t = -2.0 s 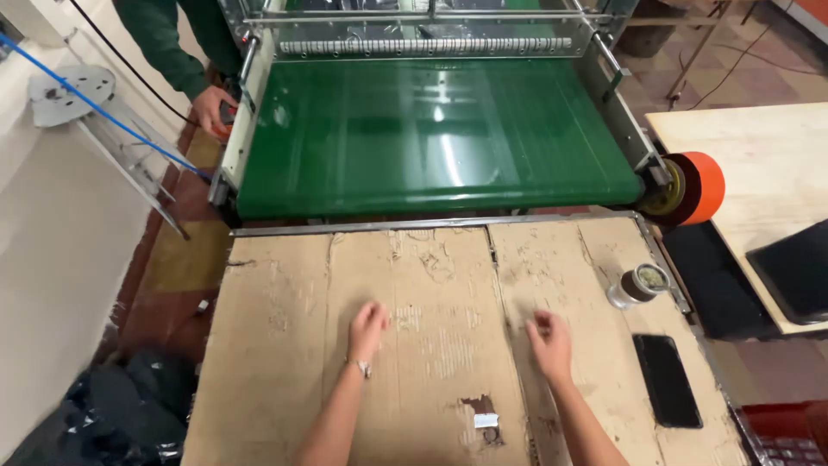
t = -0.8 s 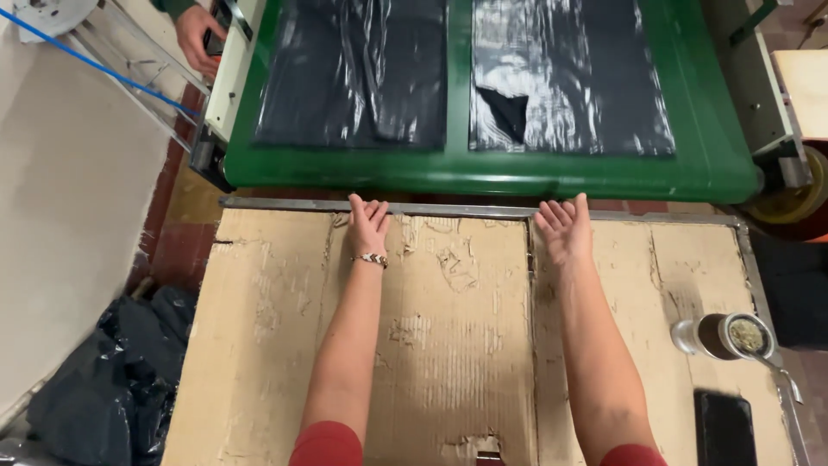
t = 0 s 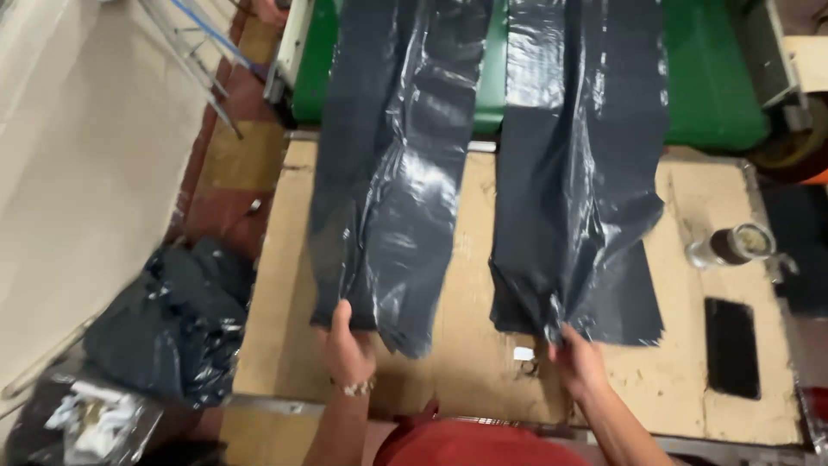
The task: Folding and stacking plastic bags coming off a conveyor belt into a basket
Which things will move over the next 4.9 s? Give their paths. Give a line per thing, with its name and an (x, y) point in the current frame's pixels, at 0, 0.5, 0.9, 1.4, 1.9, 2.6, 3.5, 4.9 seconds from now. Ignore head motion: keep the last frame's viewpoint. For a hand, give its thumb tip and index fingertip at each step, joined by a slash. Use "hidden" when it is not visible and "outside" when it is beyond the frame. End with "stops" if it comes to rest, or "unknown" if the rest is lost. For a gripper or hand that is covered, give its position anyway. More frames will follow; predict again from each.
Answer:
black plastic bag: (395, 168) (380, 304) (388, 236) (401, 209) (387, 237) (390, 249) (389, 266) (376, 303)
black plastic bag: (580, 168) (578, 224) stops
left hand: (361, 328)/(346, 303) outside (337, 208)/(324, 218) (346, 305)/(332, 319) (298, 311)/(291, 316) (302, 293)/(297, 296) (410, 316)/(410, 288) (362, 270)/(356, 248)
right hand: (560, 329)/(557, 338) (460, 378)/(450, 375) (490, 318)/(485, 311) (487, 263)/(492, 265) (497, 304)/(505, 298) (488, 287)/(503, 284) (454, 187)/(459, 153) (420, 245)/(419, 236)

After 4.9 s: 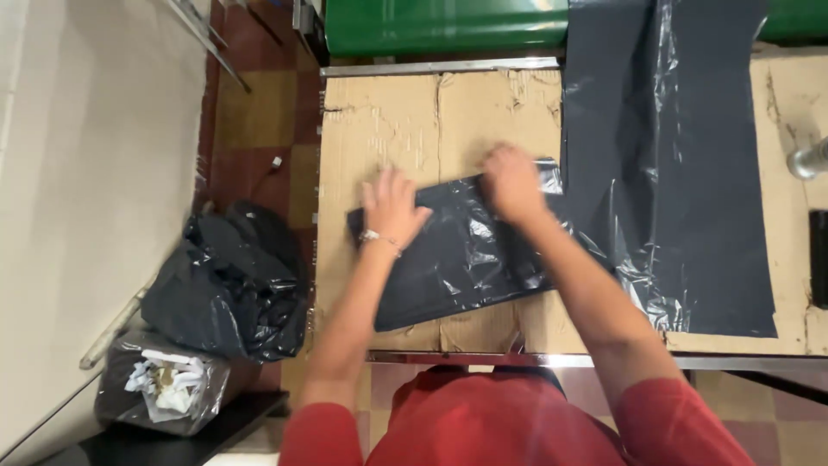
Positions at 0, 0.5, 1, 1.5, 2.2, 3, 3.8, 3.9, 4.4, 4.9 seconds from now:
black plastic bag: (455, 246) (457, 247) (477, 259) (433, 260) (442, 261) stops
black plastic bag: (666, 162) (666, 162) (666, 162) (658, 166) (671, 163) (734, 203) (648, 155) (654, 169) (634, 203) (653, 222)
left hand: (425, 215)/(417, 191) (404, 337)/(393, 307) (396, 237)/(397, 244) (493, 238)/(476, 230) (551, 219)/(529, 219) (564, 227)/(565, 236) (546, 256)/(524, 242) (540, 270)/(537, 263) (669, 223)/(660, 180) (551, 169)/(588, 178)
right hand: (485, 181)/(484, 172) (460, 291)/(459, 244) (503, 292)/(493, 292) (722, 257)/(765, 256) (780, 239)/(794, 216) outside (749, 250)/(755, 238) (755, 264)/(761, 250) (703, 127)/(749, 112) (756, 165)/(762, 155)

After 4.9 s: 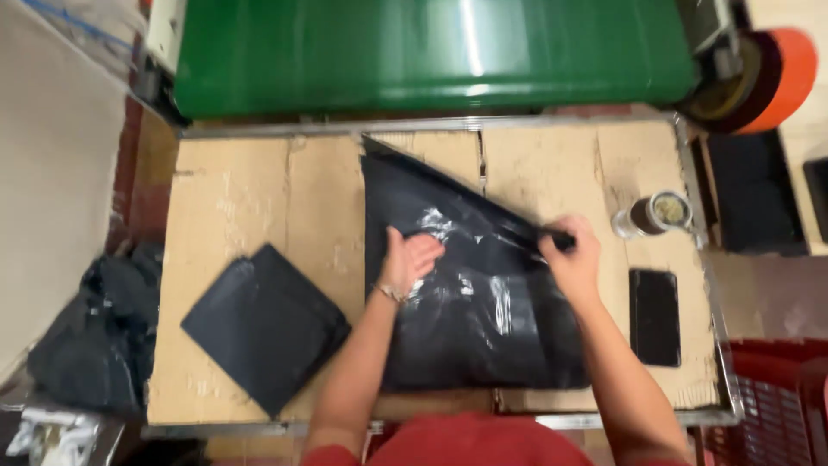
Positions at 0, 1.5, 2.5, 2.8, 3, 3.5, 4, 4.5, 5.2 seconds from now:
black plastic bag: (265, 328) (265, 328) (265, 328) (265, 328) (252, 340) (287, 321) (269, 330) (270, 313) (307, 355)
black plastic bag: (472, 285) (489, 336) (554, 345) (569, 418) (511, 356) (450, 397) (233, 324) (234, 318) (321, 389)
left hand: (388, 230)/(432, 235) (407, 392)/(403, 395) (515, 300)/(506, 284) (508, 401)/(504, 394) (281, 300)/(270, 281) (244, 279)/(233, 278) (198, 297)/(193, 283) (259, 301)/(235, 266) (310, 383)/(317, 362)
right hand: (543, 237)/(546, 228) (472, 399)/(462, 378) (578, 399)/(586, 395) (602, 406)/(615, 345) (574, 362)/(584, 360) (497, 386)/(516, 384) (301, 329)/(316, 306) (245, 402)/(223, 364) (352, 385)/(365, 330)

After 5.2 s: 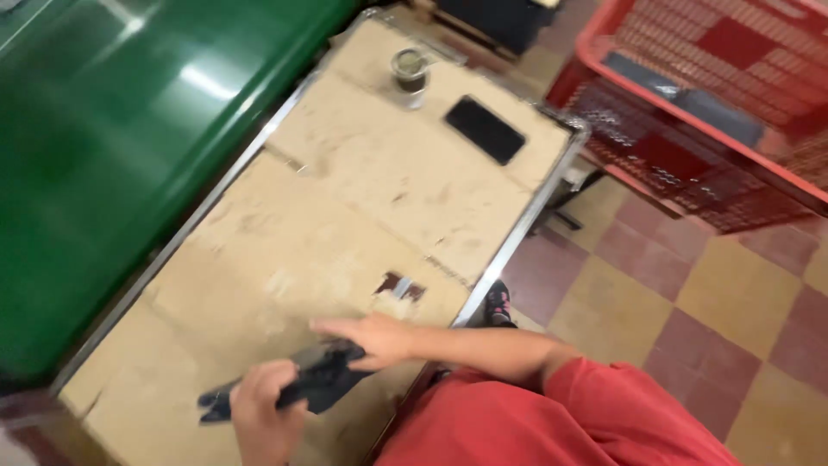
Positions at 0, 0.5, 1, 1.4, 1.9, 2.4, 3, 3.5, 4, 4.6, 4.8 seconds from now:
black plastic bag: (298, 386) (716, 52) (616, 112) hidden hidden hidden hidden hidden hidden hidden hidden
black plastic bag: (304, 381) (754, 17) (626, 92) (636, 52) hidden hidden hidden hidden hidden hidden hidden
black plastic bag: hidden hidden hidden hidden outside (14, 213) (135, 366) (230, 386) (229, 405) outside outside
black plastic bag: hidden hidden hidden hidden (66, 3) (144, 44) (273, 167) stops
left hand: (304, 391)/(293, 375) (453, 239)/(440, 231) (411, 310)/(405, 310) (313, 299)/(313, 298) (182, 261)/(185, 266) (118, 278)/(144, 272) (264, 437)/(261, 434) outside outside outside outside
right hand: (346, 366)/(315, 326) (767, 51)/(771, 49) (654, 129)/(660, 122) (553, 122)/(537, 122) (293, 146)/(291, 153) (268, 97)/(278, 115) (351, 281)/(344, 320) (380, 328)/(375, 313) (365, 344)/(354, 314) (460, 389)/(454, 399) (473, 398)/(465, 398)

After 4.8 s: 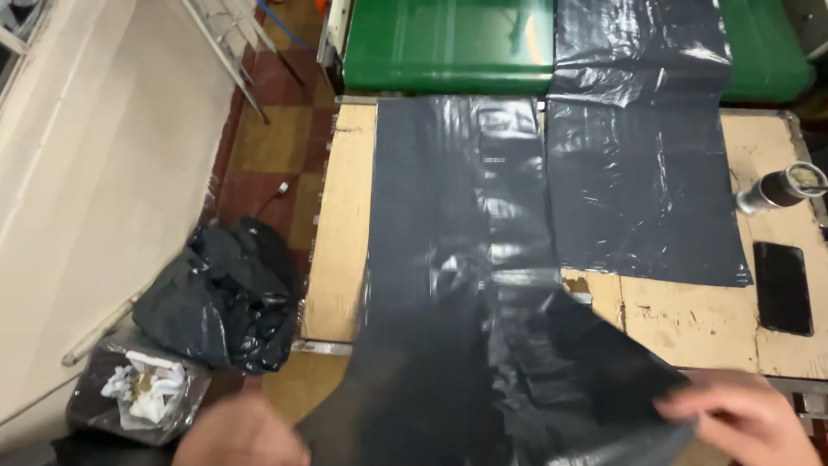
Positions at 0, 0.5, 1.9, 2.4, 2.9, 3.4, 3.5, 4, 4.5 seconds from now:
black plastic bag: (466, 291) (463, 198) (465, 252) (462, 262) (469, 224) (465, 230) (468, 226) (451, 264) (448, 256)
black plastic bag: (640, 129) (640, 129) (640, 129) (640, 129) (640, 129) (640, 129) (640, 129) (640, 129) (665, 159)
left hand: (249, 354)/(277, 339) (372, 133)/(375, 154) (367, 196)/(381, 201) (465, 215)/(470, 181) (404, 201)/(388, 177) (416, 294)/(402, 251) (408, 292)/(407, 274) (380, 237)/(400, 252) (405, 243)/(387, 250)
right hand: (685, 413)/(665, 406) (537, 144)/(545, 146) (548, 268)/(542, 274) (493, 219)/(493, 213) (488, 182)/(492, 175) (515, 243)/(525, 215) (468, 279)/(471, 244) (486, 289)/(479, 289) (636, 274)/(637, 268)

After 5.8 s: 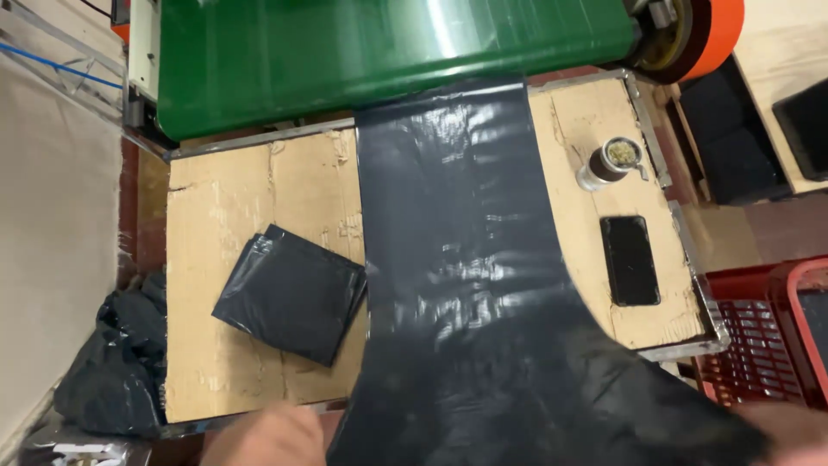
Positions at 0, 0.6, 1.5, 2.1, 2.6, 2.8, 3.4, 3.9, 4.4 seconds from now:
black plastic bag: (472, 278) (449, 202) (453, 202) (454, 252) (487, 268) (507, 276) (540, 271) (434, 287) (395, 278)
right hand: (784, 439)/(777, 435) (511, 101)/(519, 103) (496, 115)/(506, 102) (544, 272)/(529, 256) (469, 340)/(461, 316) (513, 338)/(506, 338) (544, 318)/(542, 312) (449, 306)/(457, 277) (338, 304)/(362, 275)

